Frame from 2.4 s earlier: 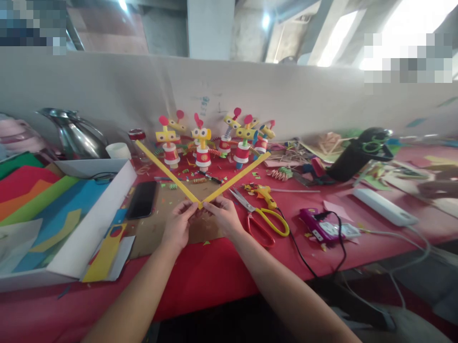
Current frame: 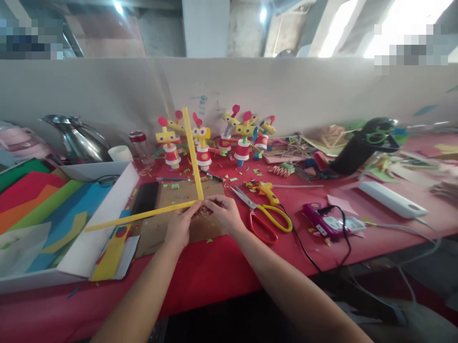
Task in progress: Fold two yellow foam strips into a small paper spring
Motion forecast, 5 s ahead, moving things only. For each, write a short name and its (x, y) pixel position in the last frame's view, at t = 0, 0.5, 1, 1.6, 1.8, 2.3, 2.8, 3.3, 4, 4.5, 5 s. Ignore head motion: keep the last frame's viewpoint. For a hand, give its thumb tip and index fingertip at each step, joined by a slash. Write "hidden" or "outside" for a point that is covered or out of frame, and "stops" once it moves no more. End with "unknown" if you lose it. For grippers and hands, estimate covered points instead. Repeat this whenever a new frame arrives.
right hand: (205, 200)/(202, 202) (204, 201)/(204, 203) (205, 202)/(205, 203) (201, 206)/(199, 204) (202, 203)/(199, 203) (203, 204)/(201, 206) (209, 198)/(209, 203) (241, 177)/(242, 179) (202, 204)/(202, 207) (202, 198)/(203, 200) (204, 197)/(202, 199)

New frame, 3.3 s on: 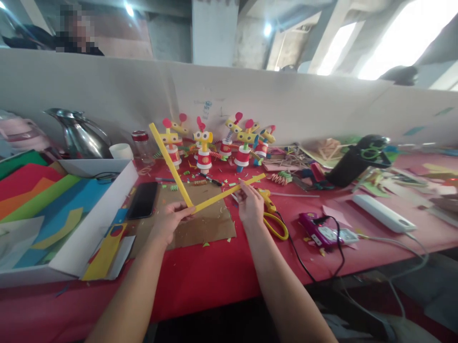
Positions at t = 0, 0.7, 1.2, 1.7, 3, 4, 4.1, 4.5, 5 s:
interfolded pair of yellow foam strips: (193, 209) (201, 206) (202, 202) (202, 200) (202, 199) (199, 196) stops
left hand: (197, 208)/(195, 208) (201, 207)/(199, 207) (200, 204)/(198, 201) (199, 204)/(200, 205) (199, 202)/(204, 202) (198, 196)/(200, 202) stops
right hand: (242, 183)/(242, 184) (202, 207)/(201, 210) (202, 200)/(203, 203) (203, 199)/(201, 202) (204, 199)/(202, 203) (201, 196)/(200, 199) (201, 196)/(200, 200) (203, 194)/(201, 198) (203, 193)/(203, 199)

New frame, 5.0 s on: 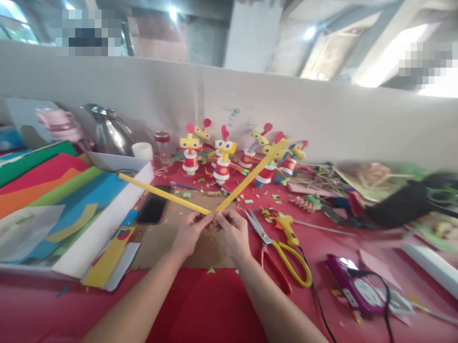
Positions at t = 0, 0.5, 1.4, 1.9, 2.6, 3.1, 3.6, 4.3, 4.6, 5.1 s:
left hand: (213, 215)/(212, 219) (214, 214)/(214, 215) (214, 219)/(213, 217) (212, 214)/(210, 213) (214, 215)/(211, 218) (213, 214)/(210, 214) (211, 217)/(210, 213) (210, 213)/(206, 212) (211, 215)/(209, 211) (216, 218)/(215, 217)

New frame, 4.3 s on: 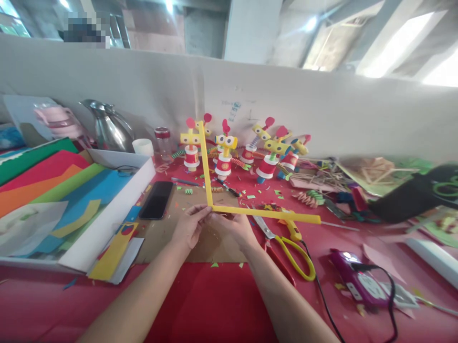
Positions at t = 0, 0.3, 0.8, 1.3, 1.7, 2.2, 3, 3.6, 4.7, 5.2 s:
left hand: (211, 208)/(207, 207) (213, 210)/(210, 206) (218, 212)/(216, 212) (214, 208)/(215, 210) (215, 210)/(215, 209) (216, 210)/(215, 208) (217, 211)/(217, 208) (214, 210)/(214, 208) (215, 212)/(213, 209) (214, 209)/(211, 206)
right hand: (214, 214)/(212, 207) (216, 210)/(212, 208) (218, 213)/(215, 214) (219, 209)/(217, 213) (220, 207)/(218, 213) (221, 207)/(218, 211) (220, 211)/(218, 215) (217, 209)/(215, 212) (217, 210)/(214, 206) (215, 212)/(212, 208)

